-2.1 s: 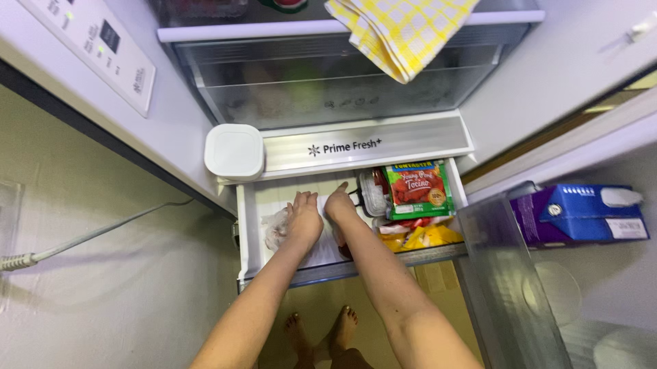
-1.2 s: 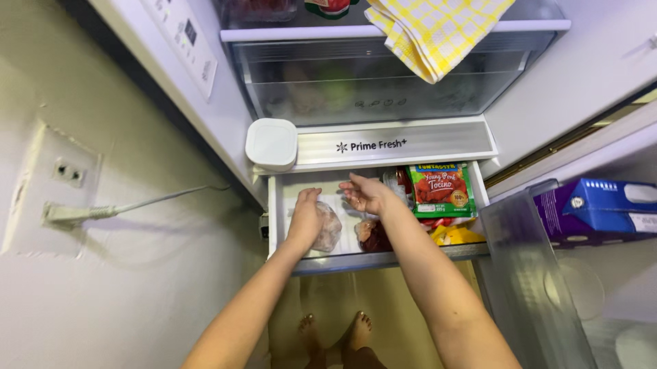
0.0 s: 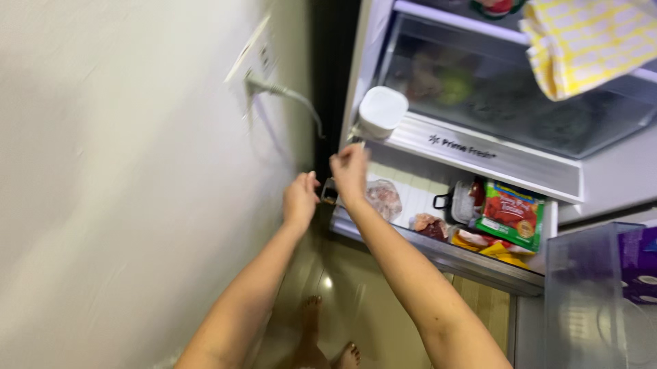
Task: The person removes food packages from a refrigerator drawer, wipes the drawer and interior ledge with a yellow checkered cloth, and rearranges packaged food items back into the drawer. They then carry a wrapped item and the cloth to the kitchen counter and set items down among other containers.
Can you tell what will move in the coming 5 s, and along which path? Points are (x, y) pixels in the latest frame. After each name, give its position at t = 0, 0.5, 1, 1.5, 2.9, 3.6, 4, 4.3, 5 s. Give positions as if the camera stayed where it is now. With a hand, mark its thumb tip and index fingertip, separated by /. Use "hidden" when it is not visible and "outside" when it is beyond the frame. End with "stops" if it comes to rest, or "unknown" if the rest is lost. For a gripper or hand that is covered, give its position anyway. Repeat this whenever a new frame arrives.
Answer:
small plastic tub with white lid: (382, 112) (382, 114) (422, 180) (419, 187) (413, 174) stops
dark red meat packet: (430, 227) (430, 227) (430, 227) (430, 227) (420, 232) (410, 235) (411, 236) (409, 237) (428, 230)
left hand: (311, 176)/(314, 187) (368, 156)/(362, 149) (397, 159)/(406, 186) (405, 187)/(406, 172) (409, 224)/(412, 219) (409, 224)/(412, 215) (410, 218)/(413, 215) (409, 214)/(415, 211) (380, 184)/(389, 175)
right hand: (333, 158)/(342, 151) (374, 134)/(390, 113) (439, 173)/(434, 177) (422, 210)/(429, 192) (431, 220)/(435, 216) (415, 227)/(433, 209) (414, 232)/(427, 208) (410, 241)/(422, 212) (410, 201)/(406, 194)

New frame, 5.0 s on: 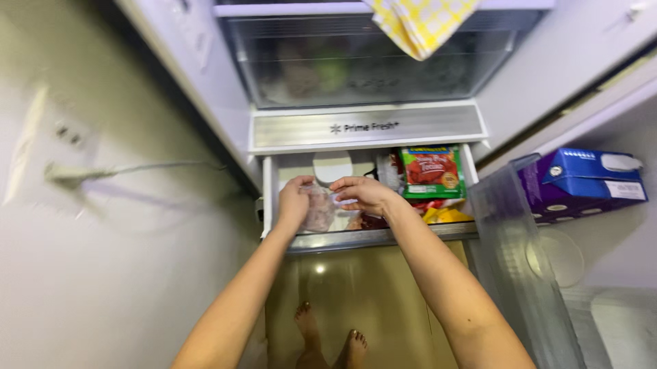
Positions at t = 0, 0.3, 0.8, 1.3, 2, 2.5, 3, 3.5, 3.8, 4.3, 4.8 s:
small plastic tub with white lid: (333, 167) (333, 167) (333, 167) (351, 163) (359, 159) (356, 159) (353, 160) (359, 191) stops
pale meat wrapped in clear plastic: (318, 210) (318, 210) (318, 210) (314, 208) (323, 212) (326, 214) (312, 179) (315, 182) (302, 188) (291, 185) (282, 185)
left hand: (306, 190)/(311, 177) (230, 209)/(237, 203) (220, 215)/(220, 227) (327, 224)/(311, 185) (327, 220)/(302, 185) (326, 216)/(305, 197) (308, 179)/(279, 167) (304, 176)/(279, 176) (290, 182)/(267, 183) (283, 181)/(259, 182) (272, 181)/(250, 181)
right hand: (341, 195)/(334, 190) (256, 226)/(263, 225) (239, 221)/(245, 215) (346, 177)/(335, 169) (359, 236)/(352, 219) (353, 157)/(379, 139) (354, 183)/(347, 162) (358, 198)/(350, 191) (335, 209)/(328, 204) (336, 217)/(332, 214) (314, 206)/(311, 205)

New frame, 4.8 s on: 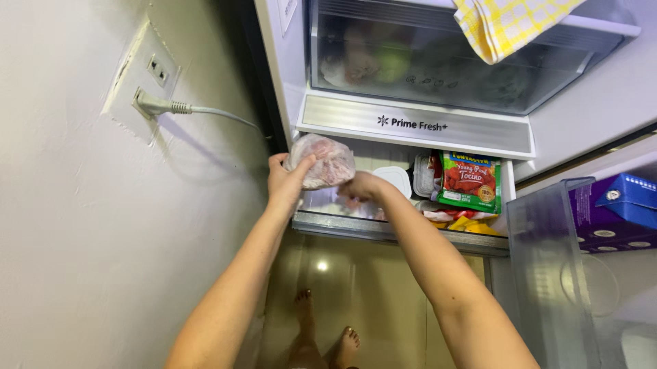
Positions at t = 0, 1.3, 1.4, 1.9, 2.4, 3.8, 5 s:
pale meat wrapped in clear plastic: (322, 162) (340, 188) (354, 186) (368, 181) (369, 166) (355, 167) (357, 169)
white fridge drawer with clear front: (402, 197) (405, 202) (402, 200) (395, 185) (410, 168) (419, 157) (419, 157)
yellow checkered cloth: (508, 25) (508, 25) (508, 25) (508, 25) (508, 25) (435, 137) (490, 143)
left hand: (312, 158)/(289, 155) (325, 181)/(306, 181) (338, 182)/(318, 179) (354, 174)/(330, 167) (358, 159)/(337, 156) (343, 161)/(327, 159) (344, 164)/(329, 162)
right hand: (342, 194)/(339, 192) (369, 244)/(368, 192) (370, 240)/(376, 195) (374, 210)/(373, 190) (382, 163)/(373, 134) (428, 129)/(448, 104) (481, 134)/(489, 119)

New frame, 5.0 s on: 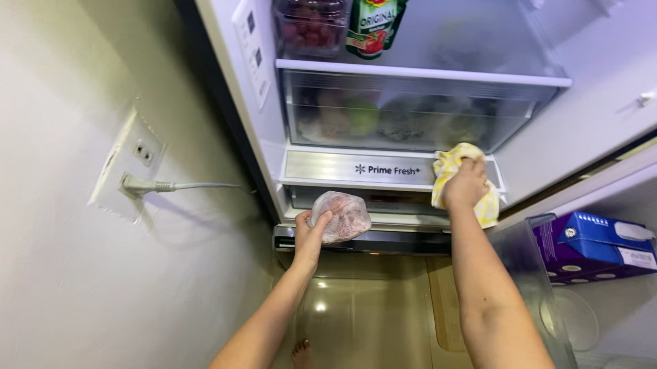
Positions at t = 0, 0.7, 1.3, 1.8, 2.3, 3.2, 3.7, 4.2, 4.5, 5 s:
pale meat wrapped in clear plastic: (341, 216) (310, 210) (333, 199) (379, 196) (374, 206) (319, 258) (325, 268) (306, 274) (345, 267) (364, 275)
yellow checkered cloth: (464, 181) (329, 152) (343, 122) (479, 131) (416, 171) (315, 204) (376, 226) (300, 230) (370, 231) (401, 240)
left hand: (328, 213)/(314, 211) (295, 209)/(292, 207) (318, 197)/(310, 197) (365, 190)/(354, 188) (361, 200)/(352, 198) (306, 255)/(296, 254) (313, 266)/(301, 264) (294, 275)/(285, 276) (333, 264)/(322, 262) (353, 271)/(341, 268)
right hand: (455, 173)/(460, 159) (314, 159)/(306, 144) (332, 136)/(320, 126) (475, 132)/(517, 118) (419, 177)/(424, 165) (318, 209)/(306, 204) (383, 231)/(387, 218) (309, 236)/(298, 223) (388, 235)/(380, 224) (402, 245)/(404, 233)

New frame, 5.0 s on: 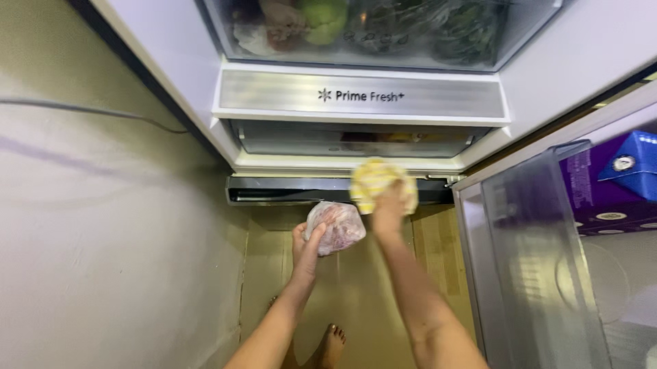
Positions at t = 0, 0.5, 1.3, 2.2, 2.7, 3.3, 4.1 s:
pale meat wrapped in clear plastic: (336, 228) (317, 233) (246, 240) (342, 310) outside outside outside
yellow checkered cloth: (382, 187) (398, 193) (298, 198) (385, 283) (371, 365) outside outside
left hand: (322, 224)/(310, 221) (305, 230)/(294, 228) (235, 239)/(232, 239) (321, 284)/(304, 271) outside outside outside
right hand: (383, 193)/(385, 179) (406, 196)/(403, 184) (309, 206)/(293, 192) (396, 275)/(403, 247) (381, 356)/(381, 320) outside outside

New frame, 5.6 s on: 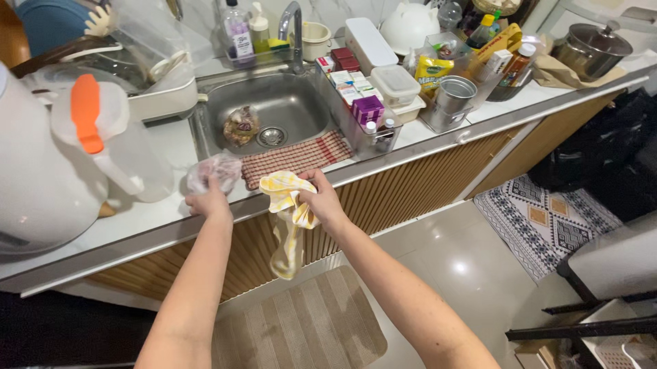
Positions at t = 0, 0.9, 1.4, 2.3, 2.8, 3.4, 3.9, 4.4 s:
pale meat wrapped in clear plastic: (214, 174) (239, 174) stops
yellow checkered cloth: (288, 213) (502, 195) (545, 147) (553, 63) (585, 54) (606, 37) hidden hidden
left hand: (213, 178)/(189, 197) (484, 183)/(468, 162) (548, 135)/(536, 140) (518, 72)/(516, 50) (531, 75)/(534, 47) (486, 111)/(479, 108) (385, 357)/outside outside
right hand: (301, 197)/(300, 180) (516, 157)/(502, 156) (556, 137)/(578, 113) (533, 51)/(533, 41) (559, 40)/(565, 28) (497, 93)/(494, 92) (402, 344)/(378, 339) outside

